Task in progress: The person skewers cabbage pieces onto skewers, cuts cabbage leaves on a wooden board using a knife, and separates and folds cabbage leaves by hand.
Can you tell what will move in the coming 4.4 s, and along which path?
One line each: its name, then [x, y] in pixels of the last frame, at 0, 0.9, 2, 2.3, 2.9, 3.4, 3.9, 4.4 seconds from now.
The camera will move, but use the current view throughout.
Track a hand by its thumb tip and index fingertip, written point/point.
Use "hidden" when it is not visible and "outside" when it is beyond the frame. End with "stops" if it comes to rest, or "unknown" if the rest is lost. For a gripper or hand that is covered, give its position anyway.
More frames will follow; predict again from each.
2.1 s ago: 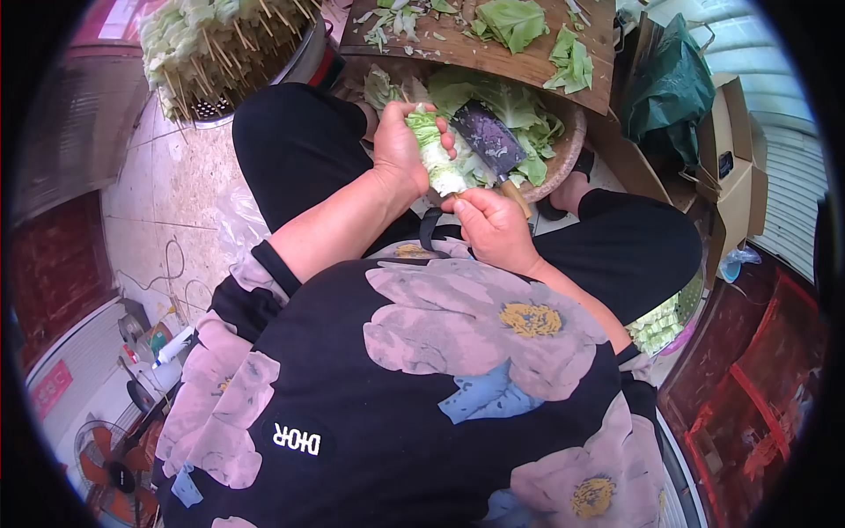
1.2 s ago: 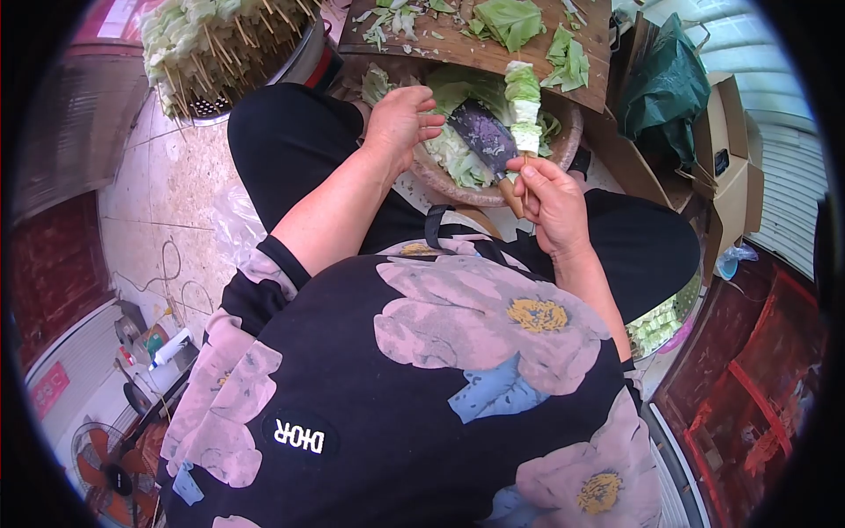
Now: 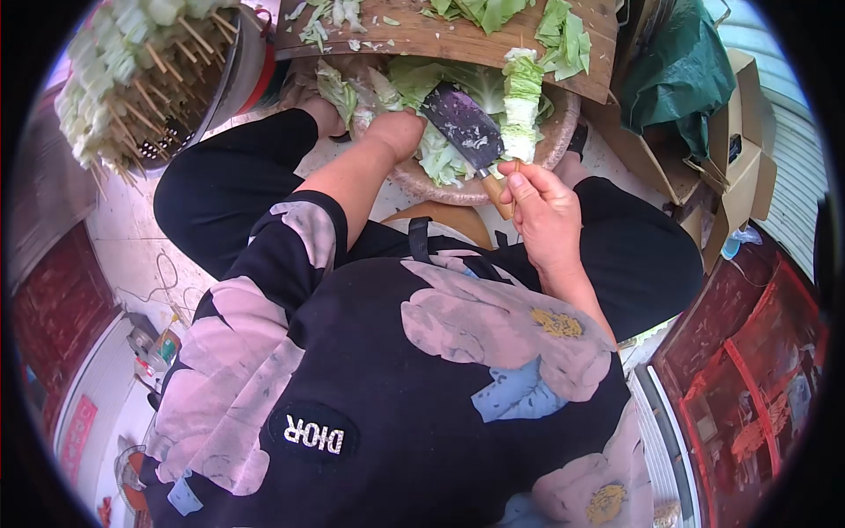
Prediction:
full cabbage skewer: [520, 106] [518, 108] [447, 173] [446, 178] [448, 177] [452, 162] [533, 135] [761, 314]
small cabbage piece: hidden [435, 142] [422, 103] [426, 115] [431, 128] [434, 118] [538, 72] [796, 309]
left hand: [407, 137]/[414, 132] [432, 143]/[434, 135] [417, 107]/[415, 100] [417, 122]/[417, 115] [421, 131]/[419, 126] [407, 116]/[407, 90] [406, 128]/[408, 101] [421, 143]/[423, 124]
right hand: [512, 175]/[501, 169] [510, 177]/[497, 170] [469, 230]/[462, 234] [467, 233]/[460, 236] [465, 234]/[458, 239] [469, 226]/[460, 225] [519, 219]/[509, 208] [703, 331]/[705, 314]

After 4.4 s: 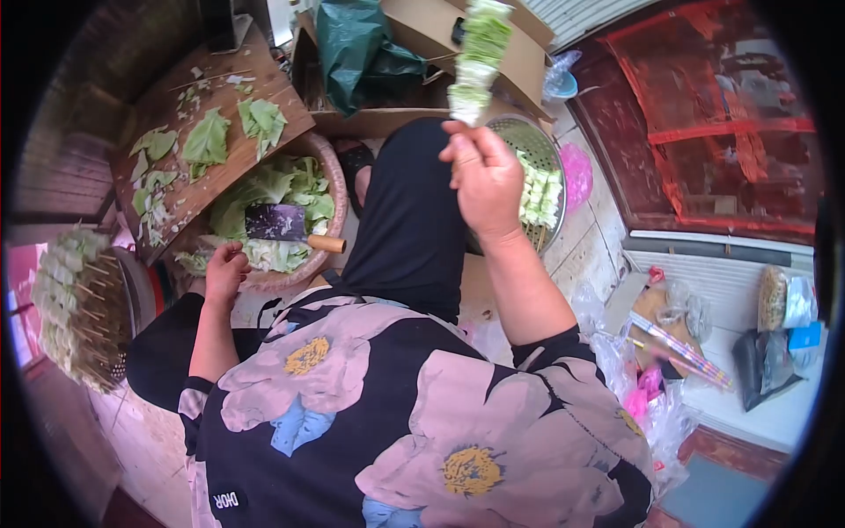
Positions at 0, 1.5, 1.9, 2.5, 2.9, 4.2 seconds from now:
cleaver with wooden handle: [283, 223] [283, 223] [283, 223] [283, 223] [283, 223] [266, 202]
left hand: [243, 255]/[241, 244] [175, 283]/[184, 266] [105, 320]/[100, 303] [57, 226]/[57, 208] [74, 197]/[76, 180] [130, 213]/[131, 197]
right hand: [458, 138]/[446, 129] [491, 144]/[488, 139] [308, 84]/[307, 78] [239, 109]/[241, 109] [237, 125]/[240, 125] [304, 218]/[321, 224]

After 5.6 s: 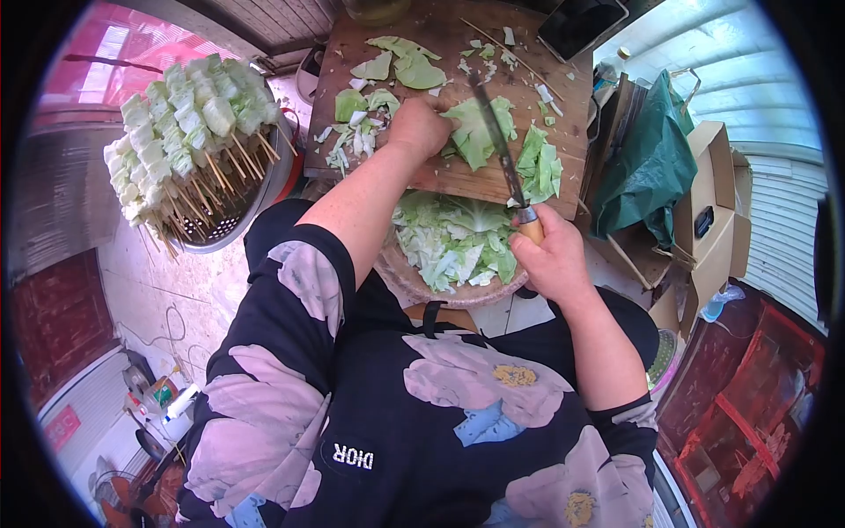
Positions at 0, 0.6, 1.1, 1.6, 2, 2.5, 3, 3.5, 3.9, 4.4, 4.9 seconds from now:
cleaver with wooden handle: [500, 145] [509, 160] [512, 156] [492, 159] [496, 157] [492, 153] [487, 141] [478, 135] [471, 126] [476, 137] [462, 148]
stack of green cabbage leaves: [478, 128] [486, 124] [483, 125] [484, 127] [482, 126] [480, 125] [478, 124] [487, 122] [497, 123] stops
folded bunch of cabbage strips: hidden hidden hidden hidden hidden hidden hidden hidden [458, 141] [438, 148] [435, 152]
left hand: [455, 126]/[446, 114] [479, 145]/[464, 107] [467, 136]/[464, 101] [465, 137]/[449, 96] [460, 125]/[442, 112] [466, 122]/[442, 118] [461, 120]/[438, 120] [458, 124]/[439, 111] [450, 131]/[435, 124] [424, 147]/[411, 150] [424, 149]/[410, 150]
right hand: [515, 239]/[523, 226] [483, 246]/[490, 241] [488, 246]/[494, 240] [511, 248]/[514, 238] [516, 235]/[524, 221] [517, 225]/[528, 206] [515, 206]/[526, 197] [502, 196]/[514, 192] [499, 189]/[510, 181] [490, 209]/[500, 203] [483, 211]/[497, 215]

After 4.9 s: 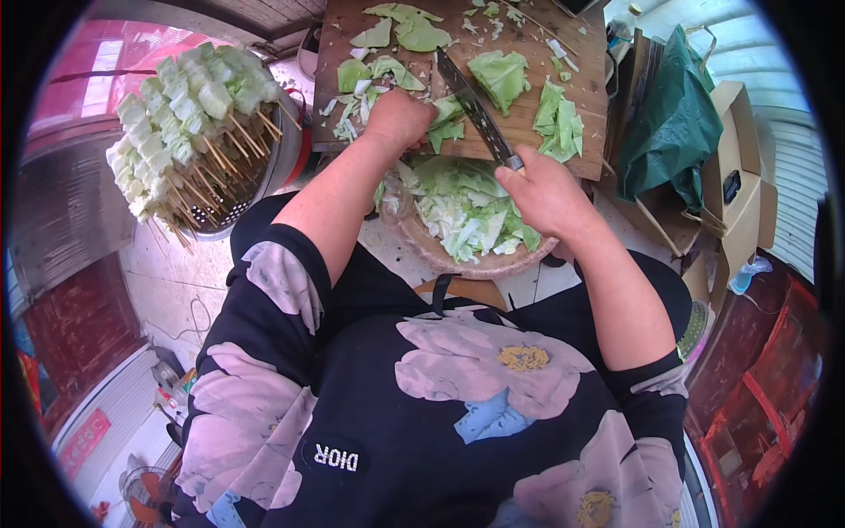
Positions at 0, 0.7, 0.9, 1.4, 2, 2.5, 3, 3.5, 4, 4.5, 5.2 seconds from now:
cleaver with wooden handle: [474, 108] [462, 132] [462, 134] [446, 120] [467, 132] [537, 83] [539, 93] [548, 89] [552, 79] [589, 93] [554, 61]
folded bunch of cabbage strips: [446, 116] [439, 125] [438, 127] [436, 125] [403, 109] [448, 103] [441, 94] [455, 105] [460, 108] [478, 71] [444, 27]
left hand: [435, 113]/[420, 116] [431, 108]/[419, 118] [434, 111]/[421, 120] [428, 116]/[419, 118] [407, 102]/[400, 104] [457, 96]/[448, 99] [450, 102]/[430, 107] [464, 117]/[434, 104] [461, 134]/[443, 108] [483, 83]/[467, 68] [455, 40]/[439, 12]
right hand: [502, 171]/[518, 175] [492, 195]/[503, 186] [493, 194]/[503, 187] [479, 184]/[495, 177] [478, 190]/[492, 185] [518, 163]/[524, 156] [518, 174]/[524, 164] [526, 177]/[534, 162] [529, 184]/[538, 163] [590, 174]/[609, 152] [553, 47]/[561, 48]

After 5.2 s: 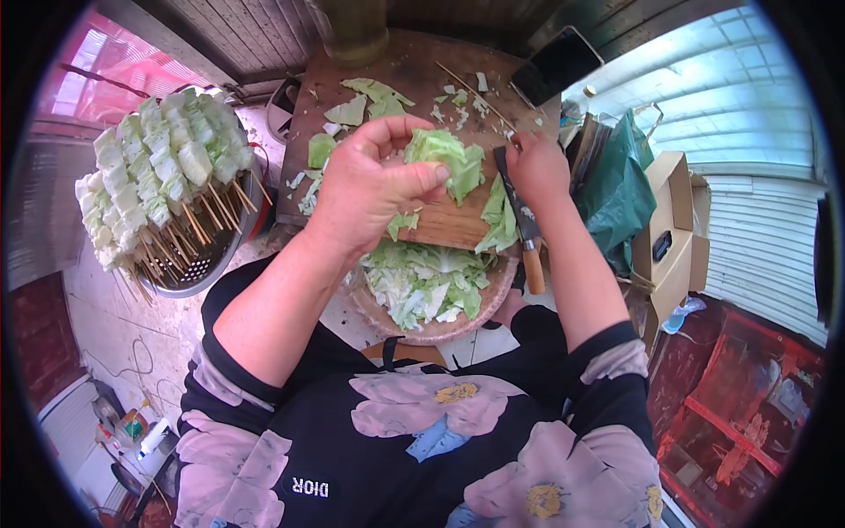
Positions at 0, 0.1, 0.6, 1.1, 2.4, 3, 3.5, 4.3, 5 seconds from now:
cleaver with wooden handle: [519, 209] [519, 209] [519, 209] [519, 209] [519, 209] [519, 209] [519, 209] [530, 195] [529, 211]
folded bunch of cabbage strips: [434, 152] [427, 148] [394, 122] [394, 119] [468, 170] [439, 187] [491, 141] [494, 111] [494, 111]
bamboo skewer: [475, 95] [472, 92] [432, 58] [449, 195] [458, 144] [408, 145] [474, 118] [486, 104] [486, 104]
left hand: [444, 172]/[430, 131] [436, 167]/[421, 126] [392, 129]/[380, 107] [394, 133]/[391, 109] [430, 148]/[426, 116] [416, 118]/[441, 156] [417, 121]/[410, 122] [451, 168]/[430, 151] [451, 165]/[432, 149]
right hand: [512, 145]/[519, 144] [507, 126]/[514, 127] [488, 115]/[494, 112] [504, 260]/[505, 254] [486, 212]/[474, 220] [444, 228]/[439, 233] [500, 168]/[497, 172] [525, 192]/[528, 176] [531, 274]/[542, 240]

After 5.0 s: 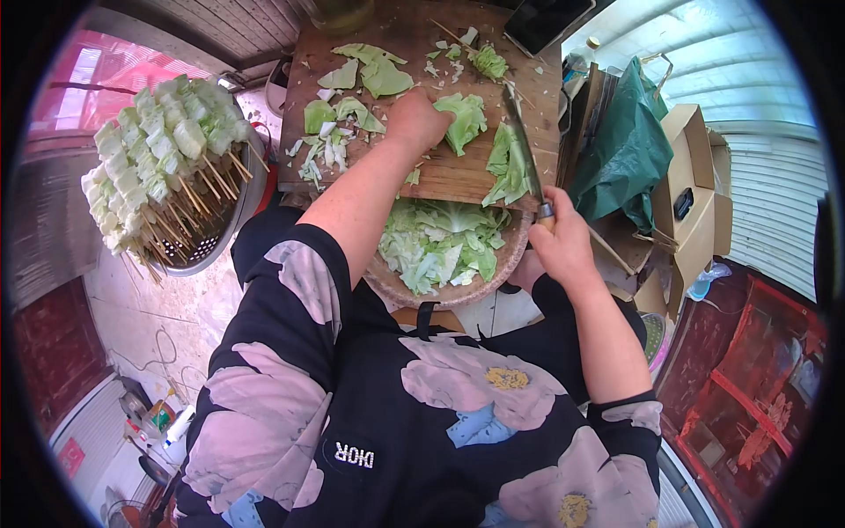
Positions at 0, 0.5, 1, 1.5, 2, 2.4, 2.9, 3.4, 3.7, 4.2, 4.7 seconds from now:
cleaver with wooden handle: [526, 148] [488, 134] [482, 122] [487, 119] [504, 132] [512, 119] [489, 136] [497, 126] [481, 146] [476, 150] [470, 147]
stack of green cabbage leaves: [462, 120] [469, 120] [470, 116] [482, 116] [466, 129] [461, 130] [462, 130] [457, 133] [451, 141] stops
left hand: [449, 118]/[429, 104] [450, 116]/[433, 106] [446, 114]/[427, 102] [450, 117]/[439, 93] [437, 129]/[416, 131] [438, 128]/[418, 131] [440, 127]/[413, 127] [435, 128]/[416, 132] [438, 127]/[423, 135] [440, 133]/[422, 135] [440, 135]/[426, 133]
right hand: [541, 224]/[551, 188] [512, 212]/[512, 184] [501, 203]/[505, 186] [489, 184]/[492, 168] [495, 208]/[501, 183] [505, 203]/[512, 174] [500, 204]/[503, 195] [493, 200]/[495, 189] [488, 218]/[488, 208] [489, 221]/[494, 207] [491, 217]/[496, 209]

